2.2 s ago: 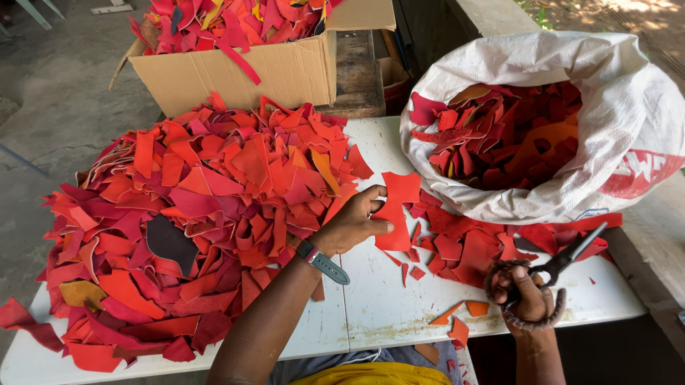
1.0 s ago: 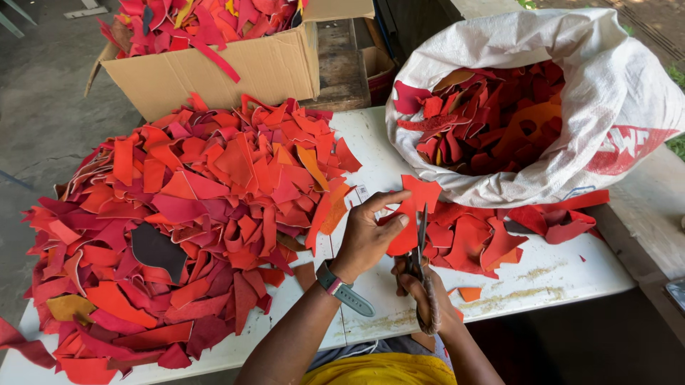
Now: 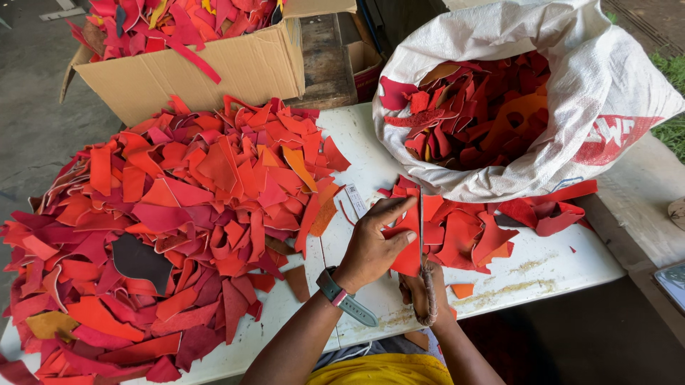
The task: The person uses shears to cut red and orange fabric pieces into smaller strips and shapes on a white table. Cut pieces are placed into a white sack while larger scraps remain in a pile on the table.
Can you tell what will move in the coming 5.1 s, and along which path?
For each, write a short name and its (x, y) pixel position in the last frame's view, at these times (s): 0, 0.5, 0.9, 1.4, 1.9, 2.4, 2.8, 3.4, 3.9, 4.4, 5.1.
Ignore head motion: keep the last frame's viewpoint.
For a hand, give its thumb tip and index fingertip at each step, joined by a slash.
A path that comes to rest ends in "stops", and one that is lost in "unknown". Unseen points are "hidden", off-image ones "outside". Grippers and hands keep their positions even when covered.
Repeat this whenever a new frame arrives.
black shears with wrapped handles: (423, 257) (425, 253) (439, 244) (445, 257) (443, 255) (442, 259) (443, 258) (442, 258) (392, 258) (401, 265) (395, 262)
notched red fabric piece: (408, 235) (409, 249) (397, 249) hidden hidden hidden hidden hidden hidden hidden hidden
red fabric piece with tapered tail: hidden hidden hidden (397, 231) (370, 186) (365, 197) (360, 199) (365, 211) (371, 206) (354, 188) (366, 176)
left hand: (413, 235)/(414, 198) (412, 243)/(415, 206) (387, 242)/(381, 218) (377, 239)/(387, 226) (365, 210)/(362, 182) (357, 216)/(353, 185) (355, 219)/(349, 188) (361, 223)/(363, 215) (375, 233)/(377, 206) (359, 213)/(355, 185) (375, 207)/(373, 178)
right hand: (401, 263)/(403, 277) (408, 262)/(405, 268) (420, 252)/(415, 260) (429, 259)/(430, 278) (426, 260)/(428, 276) (424, 261)/(424, 276) (424, 261)/(425, 274) (423, 258)/(424, 274) (377, 270)/(379, 282) (386, 271)/(385, 283) (380, 272)/(382, 282)

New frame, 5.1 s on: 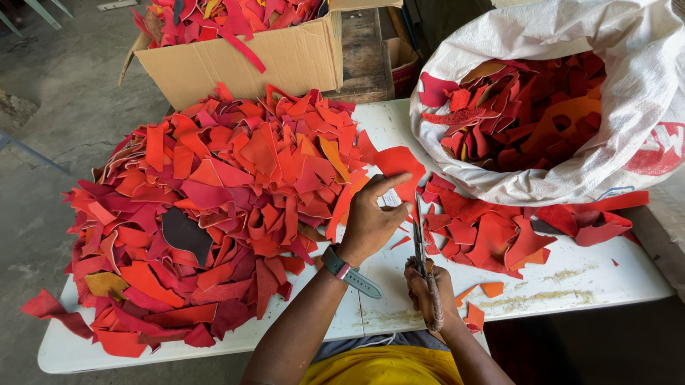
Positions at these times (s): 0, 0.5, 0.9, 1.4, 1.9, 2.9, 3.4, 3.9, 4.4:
black shears with wrapped handles: (422, 261) (421, 262) (425, 261) (434, 263) (488, 262) (551, 260) (553, 260) (542, 259) (503, 258)
red fabric piece with tapered tail: (401, 171) (404, 185) (411, 202) (419, 224) hidden hidden hidden hidden hidden
angular red fabric piece: hidden hidden hidden hidden hidden hidden hidden (458, 219) (414, 197)
left hand: (408, 203)/(408, 174) (409, 216)/(409, 188) (415, 223)/(415, 193) (424, 238)/(427, 208) (328, 169)/(318, 144) (438, 233)/(440, 211) (443, 252)/(453, 234) (424, 227)/(423, 213) (409, 230)/(400, 211)
right hand: (406, 269)/(407, 279) (407, 272)/(407, 284) (410, 268)/(408, 281) (415, 271)/(413, 278) (472, 263)/(462, 273) (535, 259)/(525, 271) (534, 259)/(523, 272) (519, 258)/(511, 269) (476, 253)/(472, 266)

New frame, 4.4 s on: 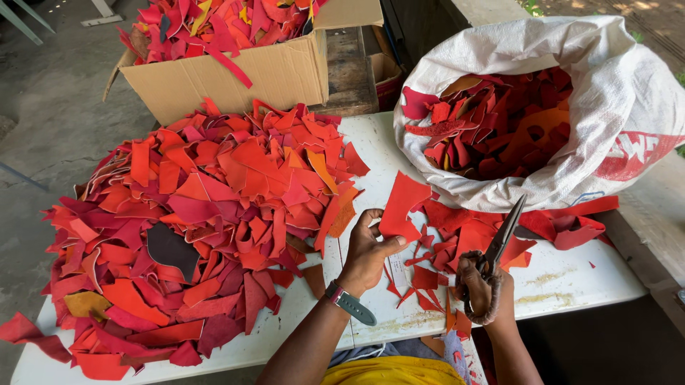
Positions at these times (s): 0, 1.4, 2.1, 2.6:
black shears with wrapped handles: (489, 263) (402, 279) (411, 268) (416, 271)
angular red fabric piece: (402, 206) (379, 199) (393, 219) (398, 238)
left hand: (399, 239)/(389, 220) (384, 224)/(382, 193) (392, 232)/(392, 206) (401, 249)/(402, 216)
right hand: (463, 259)/(460, 272) (390, 287)/(391, 297) (390, 273)/(390, 285) (399, 284)/(396, 291)

